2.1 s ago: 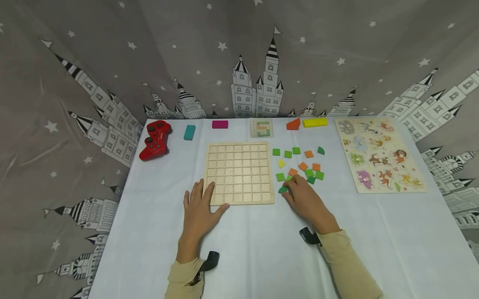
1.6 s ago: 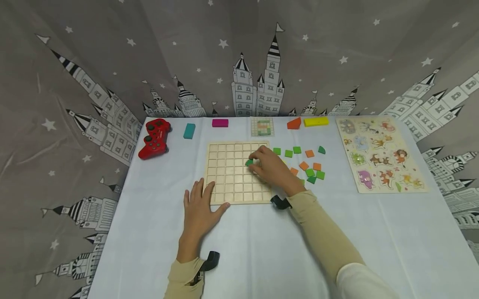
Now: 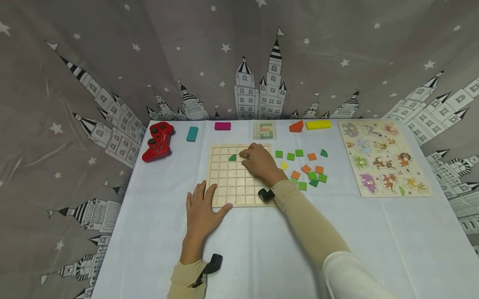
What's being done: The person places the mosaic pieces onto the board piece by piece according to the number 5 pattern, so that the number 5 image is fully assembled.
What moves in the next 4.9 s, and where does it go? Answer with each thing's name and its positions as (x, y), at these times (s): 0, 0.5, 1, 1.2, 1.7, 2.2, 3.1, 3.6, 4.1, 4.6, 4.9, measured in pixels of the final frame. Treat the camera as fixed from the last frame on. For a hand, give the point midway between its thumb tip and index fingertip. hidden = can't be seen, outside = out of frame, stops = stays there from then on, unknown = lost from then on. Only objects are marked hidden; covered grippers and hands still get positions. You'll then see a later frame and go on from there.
orange square tile: (306, 169) (306, 169) (306, 169) (305, 168) (261, 166) (231, 165) stops
orange square tile: (312, 156) (312, 156) (312, 156) (312, 156) (312, 156) (312, 156) (312, 156) (312, 158) (312, 159) (312, 159) (302, 158)
right hand: (233, 158) (289, 165) (297, 170) (295, 168) (252, 165) (220, 165) (228, 165) (283, 159) (303, 159) (303, 160) (292, 159)

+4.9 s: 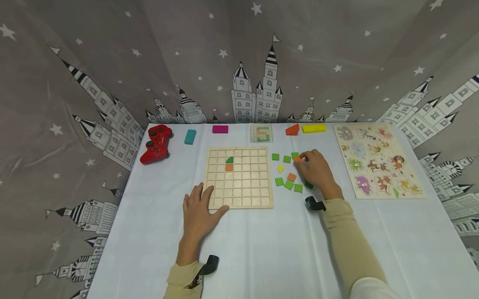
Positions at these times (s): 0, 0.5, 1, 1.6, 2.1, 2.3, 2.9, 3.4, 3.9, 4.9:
orange square tile: (298, 160) (237, 174) (227, 175) stops
orange square tile: (291, 177) (291, 177) (291, 177) (291, 177) (291, 177) (291, 176) (292, 172) (293, 172) (290, 170) (238, 175)
right hand: (288, 161) (229, 174) (220, 175) (222, 175) (234, 174) (256, 172) (286, 172) (285, 173) (281, 171) (229, 175)

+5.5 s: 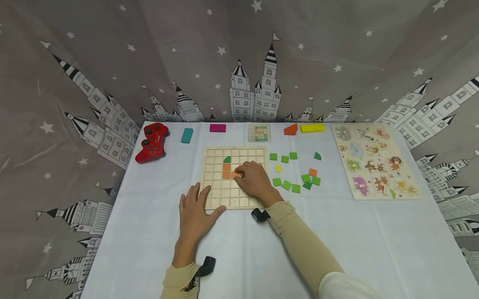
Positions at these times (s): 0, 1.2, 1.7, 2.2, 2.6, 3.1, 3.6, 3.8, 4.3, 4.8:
orange square tile: (313, 172) (313, 172) (313, 172) (312, 171) (313, 171) (313, 167) (314, 168) (308, 167) (278, 167) (252, 173)
right hand: (226, 175) (228, 174) (231, 176) (300, 169) (304, 167) (304, 168) (304, 168) (298, 167) (268, 168) (242, 172)

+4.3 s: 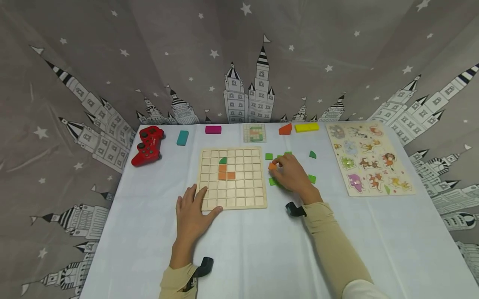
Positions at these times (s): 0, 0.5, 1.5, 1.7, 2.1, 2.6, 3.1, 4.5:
orange square tile: (272, 167) (247, 173) (239, 174) stops
right hand: (263, 168) (237, 173) (229, 175) (229, 175) (230, 176) (233, 175) (235, 175) (304, 181)

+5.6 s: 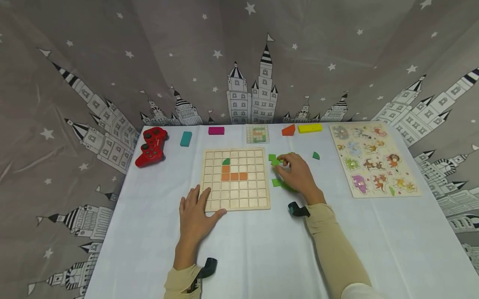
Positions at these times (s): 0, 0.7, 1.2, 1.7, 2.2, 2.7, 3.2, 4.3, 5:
light green square tile: (275, 162) (239, 160) (235, 161) stops
right hand: (267, 163) (231, 159) (226, 160) (227, 160) (228, 160) (267, 158) (297, 173) (297, 173) (295, 170)

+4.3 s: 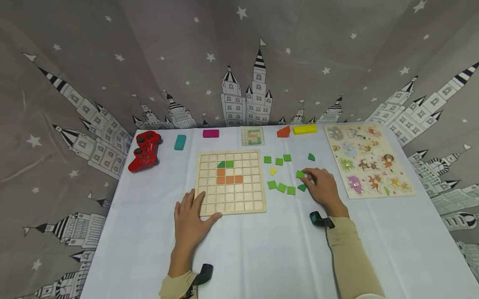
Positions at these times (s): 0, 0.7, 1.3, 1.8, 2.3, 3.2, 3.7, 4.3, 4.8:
light green square tile: (300, 174) (298, 171) (252, 162) (239, 164) stops
right hand: (293, 175) (291, 172) (243, 162) (230, 163) (228, 163) (230, 163) (245, 160) (279, 157) (279, 160)

